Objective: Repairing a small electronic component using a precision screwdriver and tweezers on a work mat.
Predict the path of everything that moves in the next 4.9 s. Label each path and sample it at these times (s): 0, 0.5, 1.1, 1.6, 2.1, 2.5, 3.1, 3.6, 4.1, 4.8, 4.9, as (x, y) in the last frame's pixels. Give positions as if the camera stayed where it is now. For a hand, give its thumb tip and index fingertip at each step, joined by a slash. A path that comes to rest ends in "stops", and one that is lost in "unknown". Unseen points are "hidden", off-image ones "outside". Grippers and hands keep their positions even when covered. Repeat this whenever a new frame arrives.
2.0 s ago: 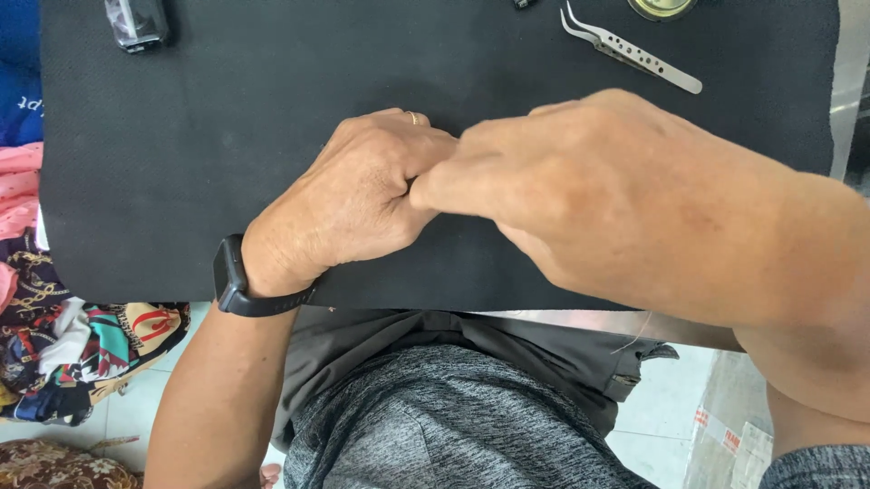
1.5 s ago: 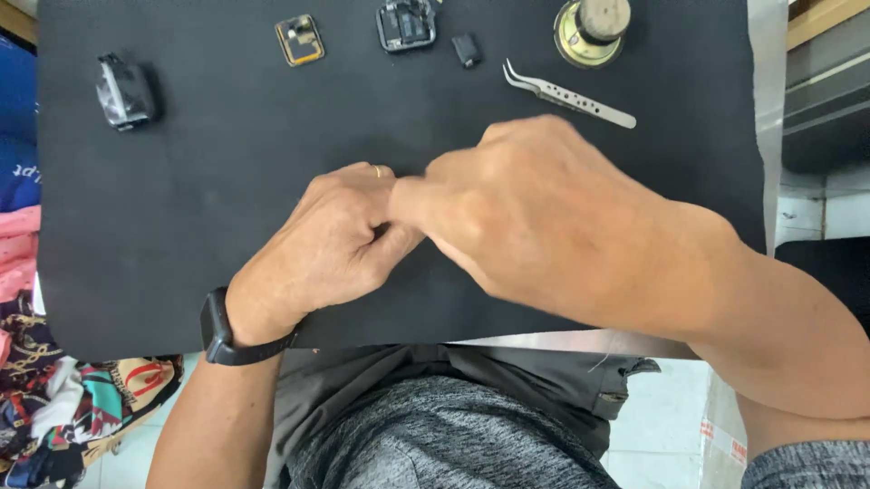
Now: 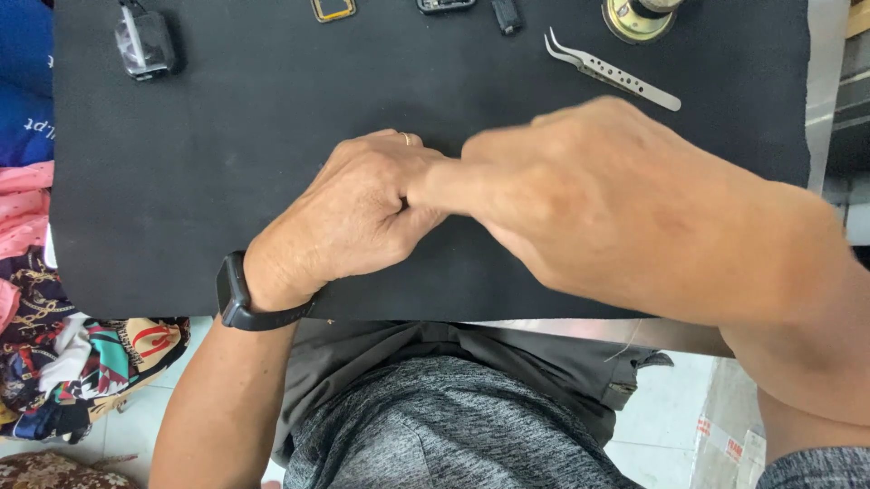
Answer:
left hand: (458, 182)/(414, 215) (467, 191)/(423, 213) (464, 185)/(428, 221) (457, 184)/(407, 210) (460, 183)/(412, 211) (461, 187)/(411, 212) (463, 189)/(420, 210) (463, 187)/(422, 209) (463, 188)/(441, 207) (468, 193)/(460, 207) (469, 193)/(460, 206)
right hand: (500, 178)/(428, 198) (464, 171)/(457, 185) (484, 183)/(444, 187) (461, 178)/(436, 169) (462, 181)/(435, 171) (462, 184)/(434, 169) (462, 185)/(437, 171) (465, 180)/(457, 174) (466, 182)/(446, 175) (465, 181)/(437, 166) (469, 179)/(441, 169)

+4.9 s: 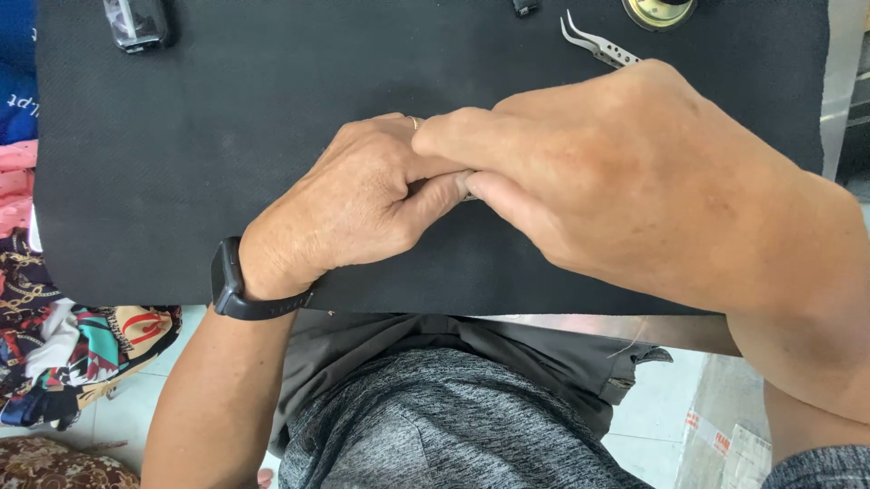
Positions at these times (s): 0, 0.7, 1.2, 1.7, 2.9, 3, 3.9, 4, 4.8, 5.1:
left hand: (481, 182)/(470, 197) (471, 179)/(453, 196) (461, 176)/(438, 204) (460, 175)/(424, 192) (462, 180)/(461, 195) (464, 180)/(473, 192) (465, 176)/(460, 196) (465, 180)/(490, 182) (462, 175)/(425, 196) (470, 178)/(457, 193)
right hand: (482, 168)/(454, 156) (478, 153)/(483, 170) (484, 140)/(416, 135) (496, 166)/(416, 185) (483, 162)/(416, 156) (472, 171)/(402, 150) (480, 162)/(427, 169) (473, 168)/(432, 171) (459, 184)/(428, 176) (486, 185)/(406, 182)

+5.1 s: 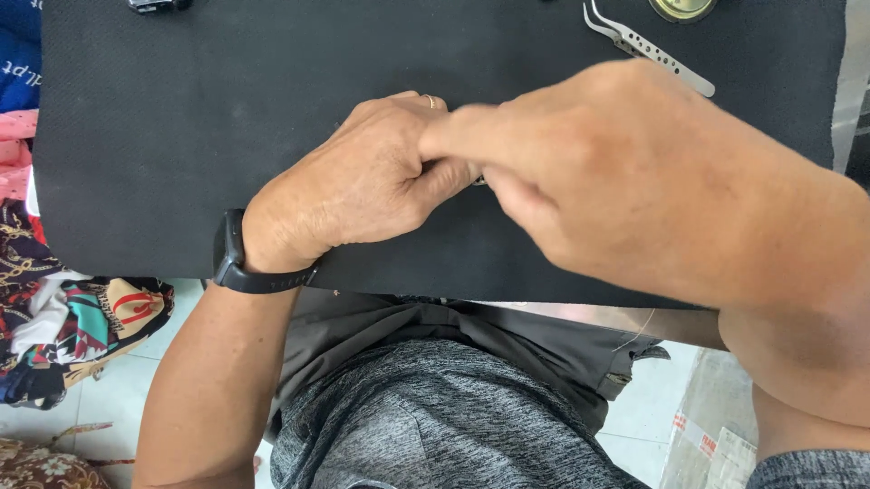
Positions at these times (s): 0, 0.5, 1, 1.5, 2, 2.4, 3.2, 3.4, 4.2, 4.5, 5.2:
open gold smartwatch case: (480, 179) hidden hidden hidden hidden hidden (489, 171) (499, 167) (511, 171) (518, 169) (513, 165)
brass precision screwdriver: hidden hidden hidden hidden hidden hidden hidden (587, 129) (623, 204) (609, 215) (565, 213)
left hand: (488, 160)/(473, 175) (485, 154)/(449, 175) (477, 155)/(429, 177) (486, 158)/(480, 172) (464, 153)/(426, 181) (475, 156)/(427, 185) (489, 158)/(467, 182) (485, 157)/(517, 148) (494, 159)/(500, 174) (495, 164)/(504, 166) (487, 164)/(506, 160)
right hand: (507, 164)/(427, 158) (512, 149)/(439, 167) (498, 152)/(461, 170) (497, 136)/(481, 160) (510, 157)/(469, 180) (521, 163)/(491, 187) (515, 148)/(473, 148) (547, 135)/(505, 131) (622, 212)/(608, 189) (598, 226)/(589, 199) (550, 203)/(545, 192)

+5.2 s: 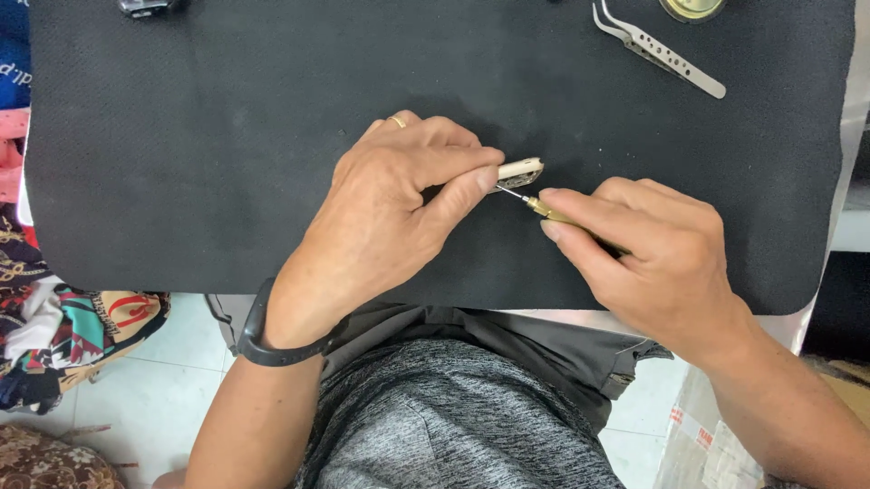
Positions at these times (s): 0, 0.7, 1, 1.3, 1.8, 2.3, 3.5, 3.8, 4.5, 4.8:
brass precision screwdriver: (565, 220) (573, 216) (574, 216) (569, 215) (566, 216) (565, 215) (563, 218) (562, 218) (559, 215) (553, 207)
right hand: (551, 210)/(546, 200) (562, 205)/(557, 199) (563, 206)/(560, 205) (557, 202)/(553, 198) (553, 201)/(550, 199) (552, 203)/(546, 199) (555, 195)/(543, 201) stops

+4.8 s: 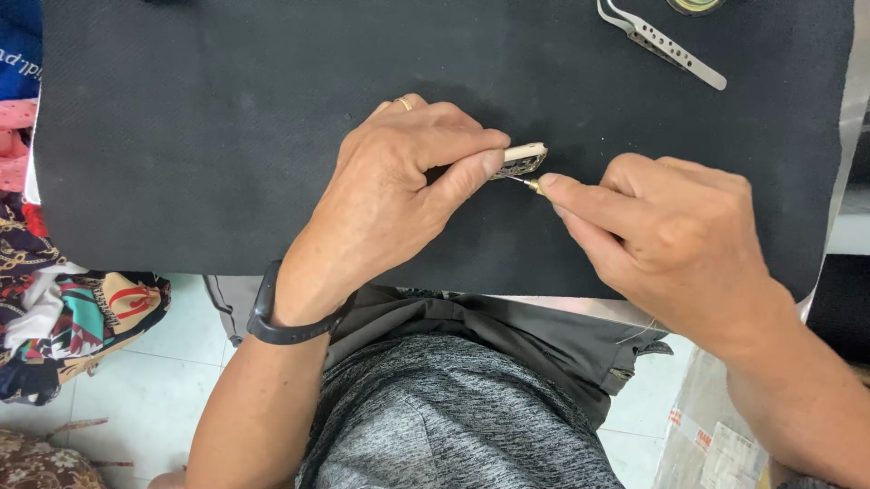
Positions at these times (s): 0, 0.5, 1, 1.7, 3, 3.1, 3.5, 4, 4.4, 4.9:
open gold smartwatch case: (518, 160) (517, 163) (494, 172) hidden hidden hidden hidden hidden (505, 157) (506, 159)
brass precision screwdriver: (557, 193) (559, 166) hidden hidden hidden hidden hidden hidden hidden (602, 127)
left hand: (497, 155)/(513, 151) (498, 161)/(513, 152) (495, 154)/(486, 180) (475, 144)/(458, 197) (443, 160)/(416, 191) (453, 155)/(415, 190) (482, 168)/(438, 183) (510, 164)/(501, 160) (489, 167)/(514, 137) (488, 165)/(518, 139)
right hand: (566, 178)/(553, 192) (571, 164)/(556, 192) (585, 143)/(589, 170) (578, 163)/(571, 193) (594, 199)/(538, 199) (580, 183)/(531, 187) (554, 207)/(527, 190) (499, 131)/(494, 147) (540, 101)/(508, 113) (543, 137)/(545, 134)

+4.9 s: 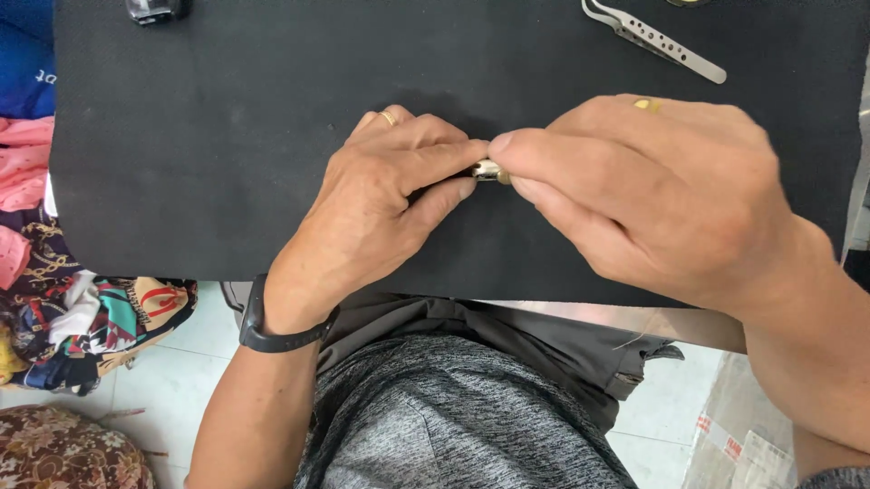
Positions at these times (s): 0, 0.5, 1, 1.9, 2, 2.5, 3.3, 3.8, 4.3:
left hand: (471, 177)/(499, 151) (471, 175)/(486, 167) (470, 176)/(487, 166) (473, 173)/(461, 190) (473, 175)/(478, 174) (473, 177)/(484, 169) (471, 174)/(482, 171) (473, 173)/(469, 181) (474, 171)/(470, 181)
right hand: (514, 152)/(511, 150) (516, 149)/(506, 150) (518, 140)/(511, 137) (503, 130)/(442, 121) (492, 144)/(411, 130) (503, 126)/(418, 116) (485, 122)/(465, 139) (504, 145)/(445, 121) (456, 134)/(423, 129)

